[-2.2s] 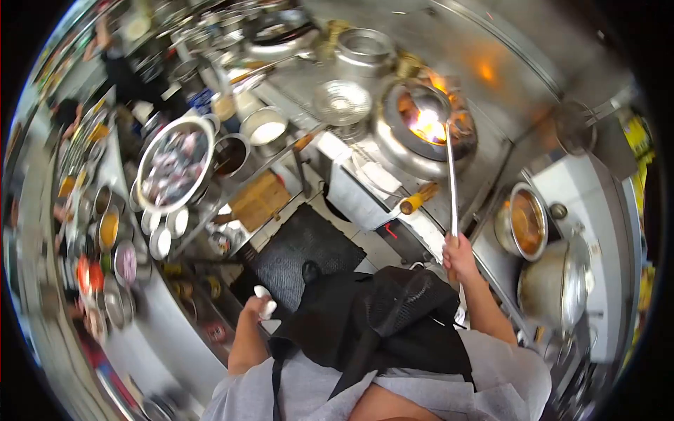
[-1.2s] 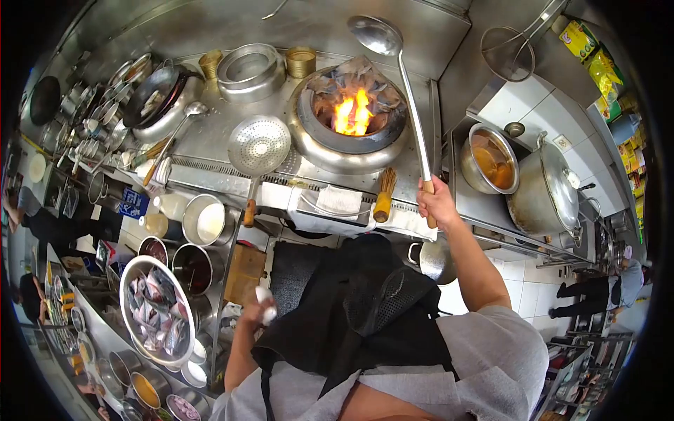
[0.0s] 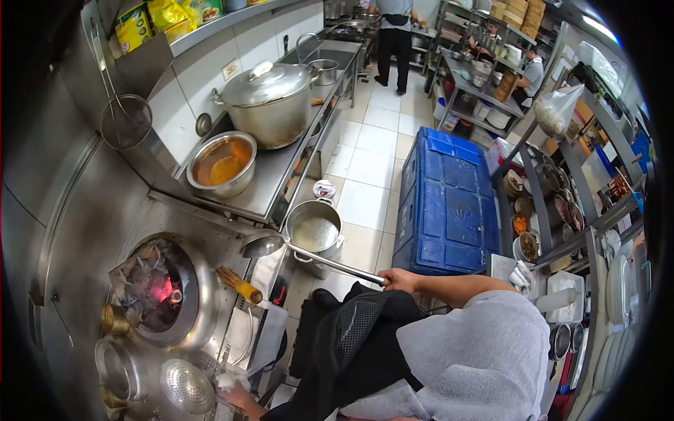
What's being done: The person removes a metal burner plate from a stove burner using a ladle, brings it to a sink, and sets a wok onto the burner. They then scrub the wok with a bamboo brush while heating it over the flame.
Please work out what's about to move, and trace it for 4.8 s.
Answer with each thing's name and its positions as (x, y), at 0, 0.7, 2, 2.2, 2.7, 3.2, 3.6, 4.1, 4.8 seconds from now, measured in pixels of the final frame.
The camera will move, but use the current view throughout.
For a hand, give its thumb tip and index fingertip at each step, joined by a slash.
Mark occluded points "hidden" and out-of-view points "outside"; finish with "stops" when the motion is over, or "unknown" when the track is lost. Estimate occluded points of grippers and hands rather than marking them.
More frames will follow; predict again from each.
long steel ladle with wooden handle: (321, 260) (426, 180) (391, 113) (376, 99) (334, 121) (312, 173) (280, 242) (204, 306) (180, 314)
left hand: (236, 380)/(218, 383) (328, 274)/(326, 273) (389, 64)/(391, 60) (387, 56)/(387, 53) (417, 58)/(417, 59) (455, 126)/(447, 132) (401, 223)/(397, 228) (332, 364)/(329, 364) (194, 305)/(201, 304)
right hand: (386, 286)/(385, 281) (456, 212)/(457, 210) (419, 114)/(419, 114) (402, 91)/(400, 91) (356, 94)/(352, 92) (337, 145)/(333, 147) (314, 192)/(308, 197) (278, 283)/(270, 283) (203, 321)/(204, 317)

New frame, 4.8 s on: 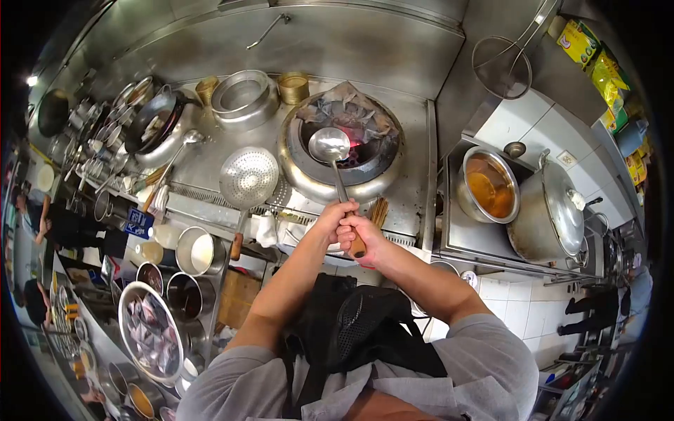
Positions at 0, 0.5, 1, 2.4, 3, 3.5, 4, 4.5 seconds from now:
long steel ladle with wooden handle: (340, 187) (322, 137) (310, 126) (340, 298) outside outside (506, 402) (559, 375)
square metal burner plate: (350, 118) (345, 117) (342, 115) (391, 162) (467, 380) (469, 400) (519, 378) (563, 357)
left hand: (353, 200)/(356, 207) (337, 144)/(335, 158) (330, 135)/(330, 141) (375, 317)/(370, 324) outside outside (494, 418)/outside (550, 386)/(547, 390)
right hand: (342, 219)/(346, 219) (317, 162)/(325, 163) (313, 137)/(318, 143) (344, 342)/(344, 363) outside outside (497, 419)/outside (556, 386)/(555, 391)

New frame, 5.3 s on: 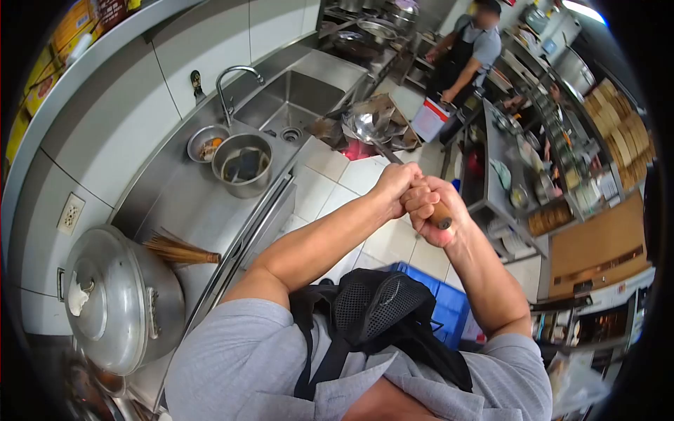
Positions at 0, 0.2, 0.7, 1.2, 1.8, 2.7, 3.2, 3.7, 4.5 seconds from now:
long steel ladle with wooden handle: (388, 154) (387, 85) (349, 65) (342, 78) (317, 107) (312, 108) (295, 87) (350, 123) (248, 232)
square metal burner plate: (365, 127) (358, 64) (321, 54) (319, 75) (294, 102) (291, 117) (291, 117) (291, 117) hidden
left hand: (417, 166)/(416, 174) (415, 97)/(417, 104) (369, 68)/(373, 71) (352, 77)/(357, 79) (327, 109)/(331, 111) (325, 131)/(328, 141) (294, 136)/(292, 136) (308, 191)/(301, 194) (343, 350)/(339, 350)
right hand: (416, 175)/(426, 183) (416, 100)/(427, 105) (372, 66)/(380, 66) (358, 76)/(360, 74) (330, 109)/(334, 108) (322, 107)/(321, 108) (280, 54)/(280, 75) (396, 141)/(380, 139) (314, 207)/(314, 198)

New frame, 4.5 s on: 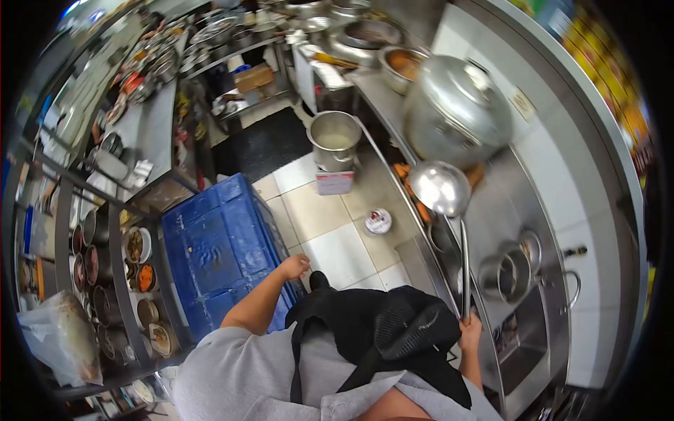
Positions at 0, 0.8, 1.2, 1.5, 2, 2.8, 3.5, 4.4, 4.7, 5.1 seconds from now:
long steel ladle with wooden handle: (464, 253) (308, 77) (338, 53) (333, 67) (332, 72) stops
black wok: hidden hidden hidden hidden (299, 84) (299, 84) (311, 109) (295, 96) (290, 91) (264, 60)
left hand: (309, 264)/(309, 261) (213, 217)/(214, 218) (206, 199)/(205, 201) (209, 100)/(211, 102) (206, 129)/(211, 129) (214, 95)/(217, 99) (303, 97)/(303, 92) unknown
right hand: (456, 318)/(462, 322) (325, 113)/(331, 112) (323, 74)/(326, 74) (313, 76)/(315, 77) (316, 79)/(322, 77) (252, 95)/(253, 99) (294, 50)/(296, 48) unknown

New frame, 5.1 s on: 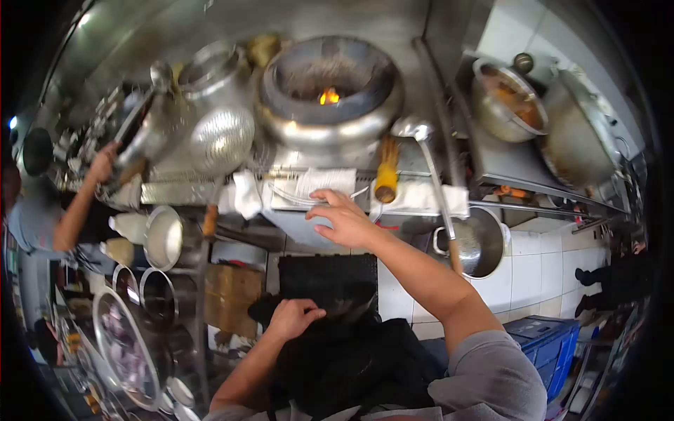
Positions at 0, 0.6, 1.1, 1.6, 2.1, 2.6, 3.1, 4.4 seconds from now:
long steel ladle with wooden handle: (437, 189) (437, 189) (440, 190) (451, 44) (416, 73) (318, 23) (211, 71) (371, 44)
black wok: (314, 307) (281, 75) (307, 36) (314, 62) (322, 65) stops
right hand: (323, 221)/(319, 211) (481, 264)/(486, 247) (447, 261)/(457, 249) (442, 109)/(449, 112) (423, 133)/(422, 123) (319, 41)/(324, 27) (198, 78)/(198, 74) (397, 37)/(391, 38)

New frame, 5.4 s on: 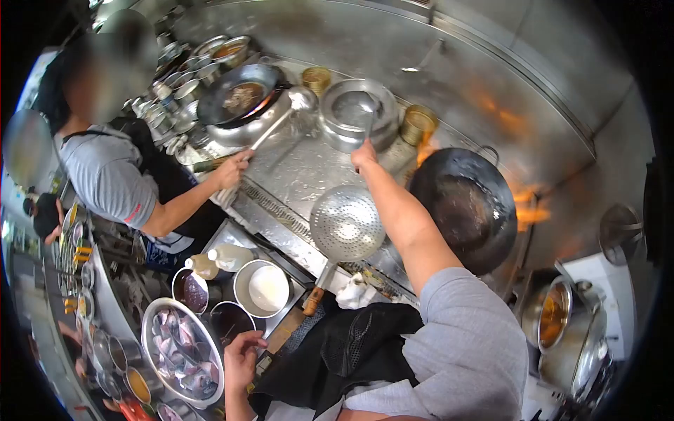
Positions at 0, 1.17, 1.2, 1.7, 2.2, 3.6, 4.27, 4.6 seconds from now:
long steel ladle with wooden handle: (369, 132) (497, 222) (499, 226) (521, 299) (495, 317) stops
bamboo brush with yellow handle: (451, 317) (451, 317) (451, 317) (451, 317) (451, 317) (475, 240) (467, 186) (462, 179)
small white cloth: (355, 293) (354, 291) (353, 290) (365, 271) (440, 278) (416, 232) (417, 231) (423, 237)
left hand: (251, 348)/(259, 333) (362, 299)/(354, 279) (357, 296)/(352, 277) (354, 254)/(358, 242) (438, 260)/(442, 264) (422, 235)/(399, 222) (423, 236)/(410, 224) (433, 238)/(414, 224)
right hand: (359, 147)/(364, 132) (523, 252)/(519, 249) (524, 261)/(520, 252) (496, 360)/(517, 340) (460, 361)/(473, 341) (483, 248)/(483, 236) (473, 210)/(481, 202) (460, 205)/(469, 195)

